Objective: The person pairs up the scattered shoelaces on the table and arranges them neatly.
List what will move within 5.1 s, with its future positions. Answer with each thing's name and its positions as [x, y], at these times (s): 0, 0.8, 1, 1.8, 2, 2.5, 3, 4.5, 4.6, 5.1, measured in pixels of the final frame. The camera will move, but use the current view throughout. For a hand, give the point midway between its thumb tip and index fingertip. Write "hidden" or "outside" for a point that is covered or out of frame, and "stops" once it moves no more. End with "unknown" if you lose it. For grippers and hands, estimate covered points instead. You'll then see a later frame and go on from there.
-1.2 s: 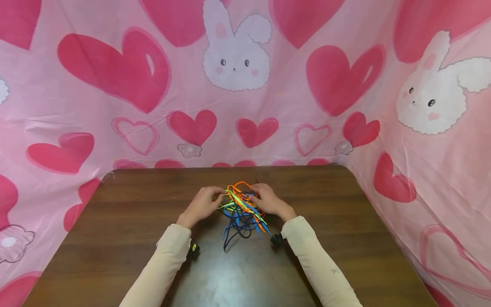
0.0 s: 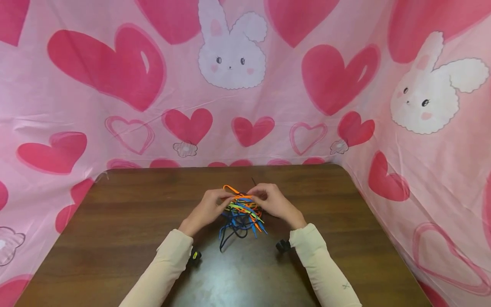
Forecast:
orange shoelace: [242, 197] [242, 193] [239, 195] [223, 194] [221, 192] [215, 188] [214, 189] [227, 190] [228, 187] [230, 180]
tangle of green, blue and black shoelaces: [242, 217] [261, 213] stops
left hand: [234, 200] [213, 198] [205, 198] [173, 195] [164, 192] [146, 185] [137, 186] [138, 187] [139, 187] [146, 182]
right hand: [249, 198] [265, 195] [267, 197] [272, 198] [274, 197] [280, 195] [287, 194] [315, 192] [316, 191] [315, 183]

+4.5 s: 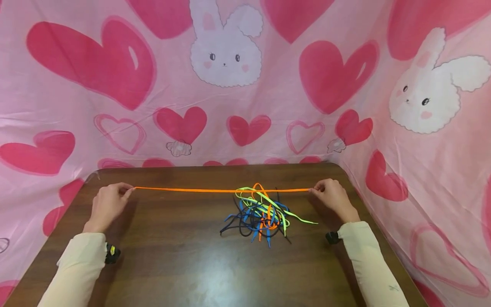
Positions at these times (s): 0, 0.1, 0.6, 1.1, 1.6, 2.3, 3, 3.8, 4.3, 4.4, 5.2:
orange shoelace: [222, 191] [224, 188] [226, 181] [229, 183] [230, 179] stops
orange shoelace: [268, 217] [268, 217] [268, 217] [268, 217] [268, 217] [268, 217] [268, 217] [265, 215] [258, 227] [258, 227] [241, 218]
tangle of green, blue and black shoelaces: [258, 214] [258, 214] [258, 214] [258, 214] [258, 214] [258, 214] [258, 214] [254, 218] [248, 232] [248, 235] [247, 238]
left hand: [129, 190] [130, 190] [138, 184] [146, 187] [147, 182] [148, 183] [150, 185] [204, 185] [229, 200] [233, 202] [234, 215]
right hand: [313, 193] [313, 191] [313, 182] [312, 183] [311, 180] [312, 180] [305, 178] [262, 203] [253, 218] [250, 219] [241, 221]

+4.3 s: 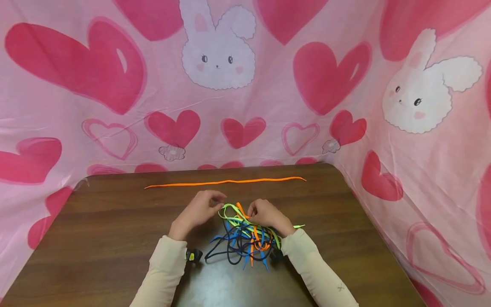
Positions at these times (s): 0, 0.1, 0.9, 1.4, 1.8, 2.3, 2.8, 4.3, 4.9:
orange shoelace: [255, 230] [255, 230] [237, 222] [237, 215] [240, 208] [240, 202] [236, 197] [237, 193] [234, 191]
left hand: [224, 204] [229, 206] [230, 219] [233, 213] [226, 211] [210, 205] [195, 198] [183, 196] [164, 192]
right hand: [249, 221] [246, 222] [238, 225] [240, 221] [251, 213] [262, 208] [273, 202] [290, 193] [300, 192]

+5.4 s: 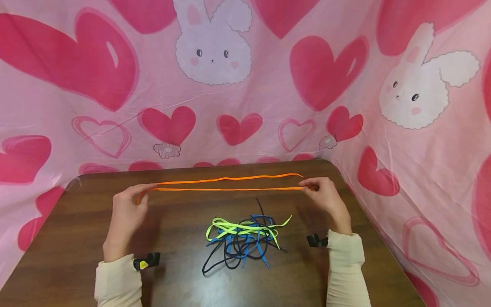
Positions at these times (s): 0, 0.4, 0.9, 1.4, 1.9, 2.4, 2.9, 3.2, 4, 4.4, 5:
left hand: [148, 190] [142, 191] [130, 193] [125, 194] [116, 194] [120, 197] [122, 193] [127, 193] [133, 196] stops
right hand: [303, 188] [307, 188] [313, 187] [316, 190] [317, 191] [316, 184] [313, 182] [309, 182] [306, 180] stops

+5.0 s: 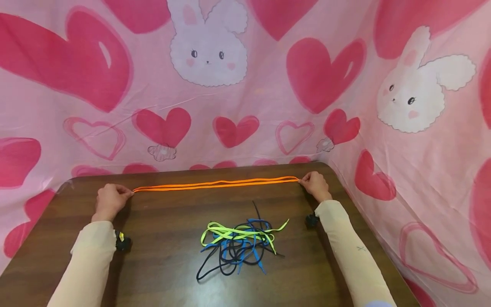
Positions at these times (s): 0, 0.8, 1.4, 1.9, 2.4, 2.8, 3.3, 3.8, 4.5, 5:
black shoelace: [235, 250] [235, 250] [235, 250] [250, 230] [239, 212] [239, 217] [243, 215] [246, 200] [247, 201] [253, 201]
left hand: [126, 195] [128, 188] [181, 180] [229, 201] [229, 216] [239, 223] [240, 220] [240, 209] [242, 209] [242, 214]
right hand: [302, 184] [303, 178] [263, 207] [255, 217] [238, 217] [237, 218] [237, 216] [253, 203] [261, 199] [274, 195]

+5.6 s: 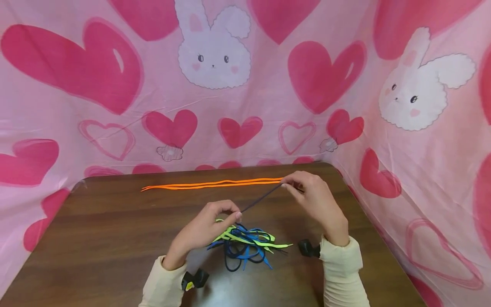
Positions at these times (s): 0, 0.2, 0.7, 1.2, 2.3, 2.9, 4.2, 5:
black shoelace: [255, 203] [250, 199] [251, 196] [256, 197] [257, 195] [263, 197] [269, 189] [263, 194]
tangle of green, blue and black shoelaces: [246, 244] [246, 244] [246, 244] [246, 244] [246, 244] [246, 244] [195, 248] [184, 232]
left hand: [241, 221] [234, 214] [221, 213] [219, 222] [197, 226] [194, 230] [198, 213] [185, 193]
right hand: [283, 189] [286, 188] [300, 182] [314, 177] [343, 163] [359, 161] [364, 160] [365, 160]

